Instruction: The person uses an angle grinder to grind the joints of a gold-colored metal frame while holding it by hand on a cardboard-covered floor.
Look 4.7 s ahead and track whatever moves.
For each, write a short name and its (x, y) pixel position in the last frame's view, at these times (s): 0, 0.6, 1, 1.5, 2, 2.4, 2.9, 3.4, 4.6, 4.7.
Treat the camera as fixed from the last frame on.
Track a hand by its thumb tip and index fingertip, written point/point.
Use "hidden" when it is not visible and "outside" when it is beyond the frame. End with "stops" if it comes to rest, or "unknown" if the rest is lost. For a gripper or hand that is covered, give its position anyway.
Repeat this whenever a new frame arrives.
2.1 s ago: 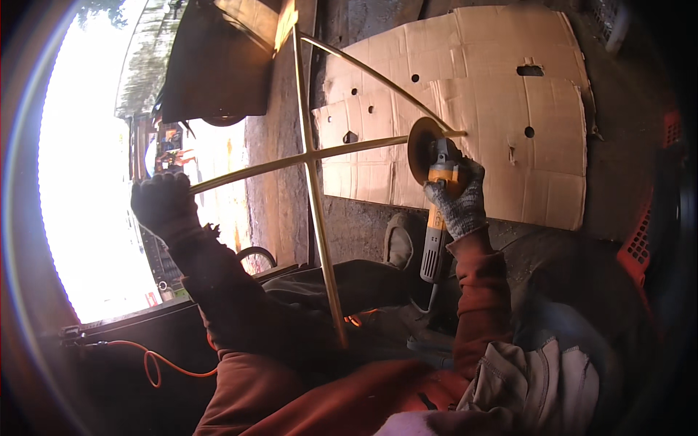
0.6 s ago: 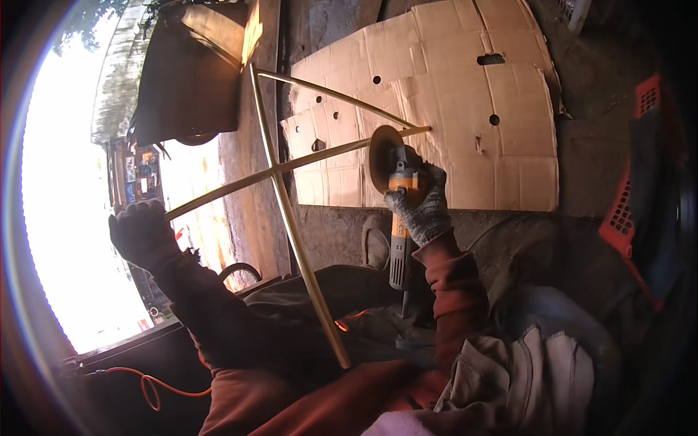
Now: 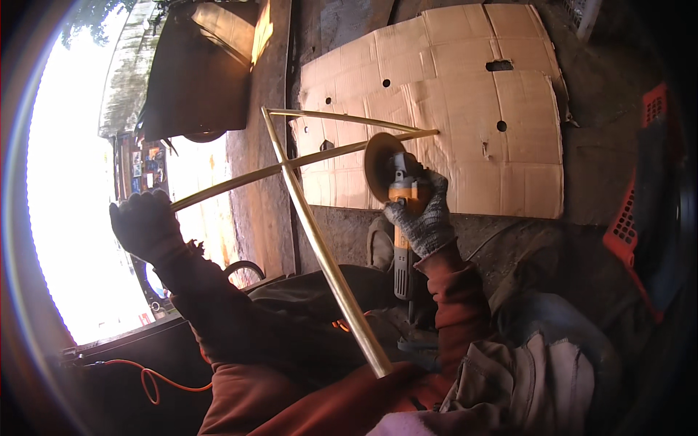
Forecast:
orange and gray angle grinder: (404, 203) (404, 201) (417, 194) (391, 208) (385, 205) (366, 210) (379, 201) (367, 210) (404, 204) (387, 204)
left hand: (144, 196)/(147, 205) (143, 196)/(150, 209) (150, 193)/(153, 204) (157, 190)/(161, 203) (137, 193)/(144, 207) (133, 199)/(140, 210) (149, 195)/(151, 209) (102, 212)/(125, 230) (138, 195)/(140, 207) (140, 195)/(142, 204)
right hand: (386, 205)/(413, 175) (389, 202)/(420, 175) (403, 195)/(432, 169) (374, 208)/(404, 174) (373, 212)/(401, 171) (353, 220)/(380, 172) (368, 206)/(400, 167) (355, 220)/(386, 176) (388, 200)/(414, 178) (373, 208)/(398, 177)

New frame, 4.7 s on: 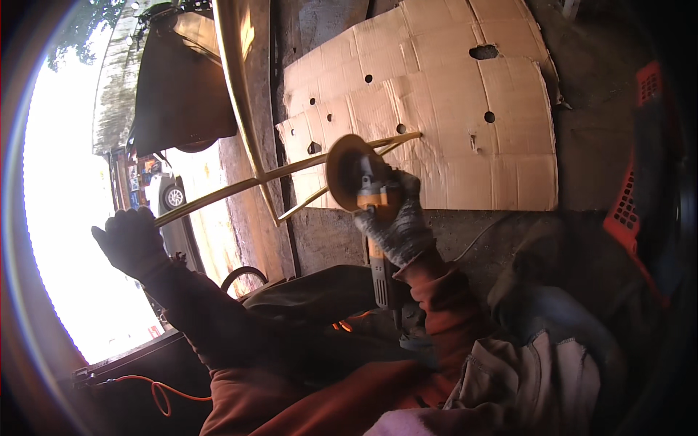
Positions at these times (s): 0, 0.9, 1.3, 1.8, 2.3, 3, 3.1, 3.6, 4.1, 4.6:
gold metal tube frame: (262, 179) (259, 182) (259, 185) (257, 189) (251, 191) (247, 192) (245, 192) (240, 188) (238, 186) (245, 179)
orange and gray angle grinder: (373, 205) (401, 195) (365, 208) (363, 208) (404, 184) (392, 187) (406, 181) stops
left hand: (132, 217)/(136, 226) (136, 221)/(139, 227) (107, 242)/(126, 226) (122, 232)/(127, 234) (141, 229)/(144, 231) (139, 218)/(142, 222) (137, 217)/(139, 221) (113, 214)/(123, 209) (132, 214)/(127, 221) (127, 210)/(131, 214)
right hand: (359, 211)/(383, 176) (384, 192)/(416, 168) (354, 213)/(382, 174) (350, 215)/(381, 178) (391, 180)/(423, 166) (381, 190)/(416, 171) (391, 181)/(424, 165) stops

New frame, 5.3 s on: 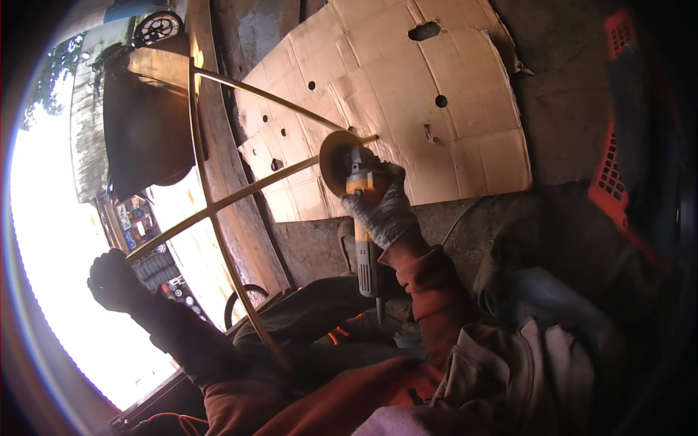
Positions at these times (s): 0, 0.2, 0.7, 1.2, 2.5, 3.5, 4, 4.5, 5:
gold metal tube frame: (211, 209) (206, 204) (210, 205) (207, 194) (225, 203) (228, 186) (232, 185) (227, 184) (217, 190)
orange and gray angle grinder: (361, 193) (351, 199) (369, 188) (364, 188) (300, 245) (302, 239) (304, 237) (306, 234) (296, 243)
left hand: (101, 261)/(107, 272) (85, 259)/(89, 264) (115, 252)/(118, 254) (104, 238)/(109, 242) (98, 262)/(107, 270) (93, 233)/(101, 244) (96, 229)/(102, 245) (89, 228)/(95, 242) (79, 229)/(89, 237)
right hand: (345, 199)/(377, 166) (339, 204)/(374, 173) (352, 190)/(388, 167) (348, 191)/(384, 166) (304, 251)/(318, 204) (296, 248)/(321, 195) (297, 247)/(321, 191) (298, 248)/(322, 191) (295, 254)/(315, 194)

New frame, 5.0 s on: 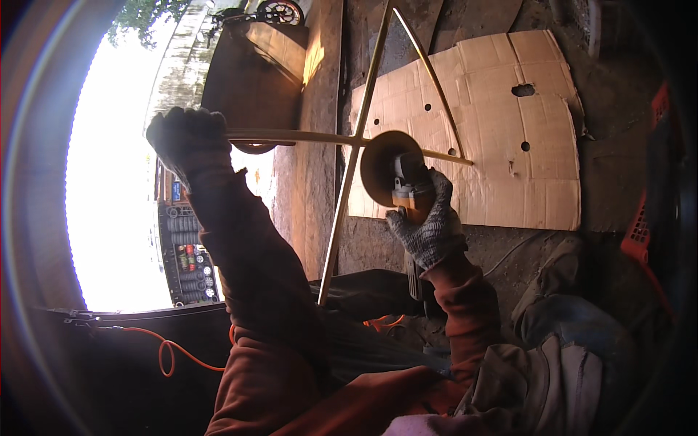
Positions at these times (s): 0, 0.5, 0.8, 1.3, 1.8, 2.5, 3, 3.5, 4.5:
gold metal tube frame: (357, 142) (371, 140) (372, 141) (371, 141) (372, 136) (369, 137) (369, 137) (362, 145) (334, 176)
orange and gray angle grinder: (406, 204) (421, 201) (425, 201) (426, 200) (422, 197) (425, 199) (424, 200) (447, 202) (458, 211)
left hand: (216, 107)/(220, 119) (212, 107)/(214, 121) (212, 109)/(212, 122) (211, 105)/(210, 119) (209, 102)/(209, 119) (221, 96)/(217, 111) (216, 96)/(216, 104) (210, 117)/(211, 128) (216, 174)/(217, 183)
right hand: (400, 214)/(436, 171) (412, 207)/(444, 171) (414, 210)/(442, 172) (415, 206)/(443, 166) (415, 205)/(448, 164) (417, 207)/(447, 165) (414, 207)/(444, 164) (431, 202)/(457, 175) (442, 211)/(469, 193)

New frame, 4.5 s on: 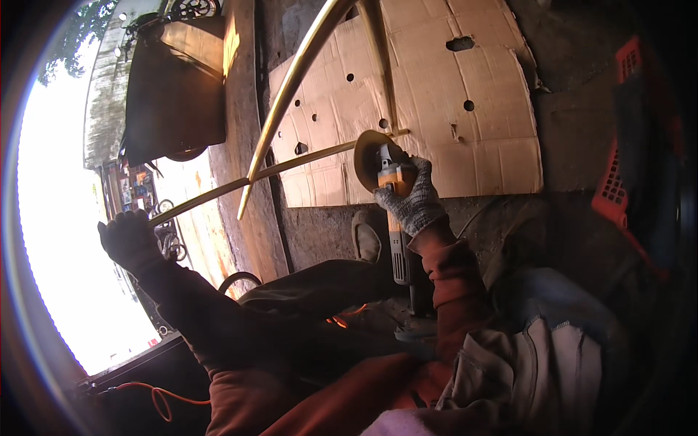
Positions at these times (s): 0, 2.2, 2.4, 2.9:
orange and gray angle grinder: (393, 191) (397, 189) (364, 196) (377, 197)
left hand: (130, 216)/(134, 226) (136, 219)/(138, 226) (135, 217)/(138, 226) (144, 220)/(147, 229)
right hand: (374, 196)/(402, 168) (378, 194)/(407, 166) (355, 206)/(384, 168) (363, 201)/(393, 168)

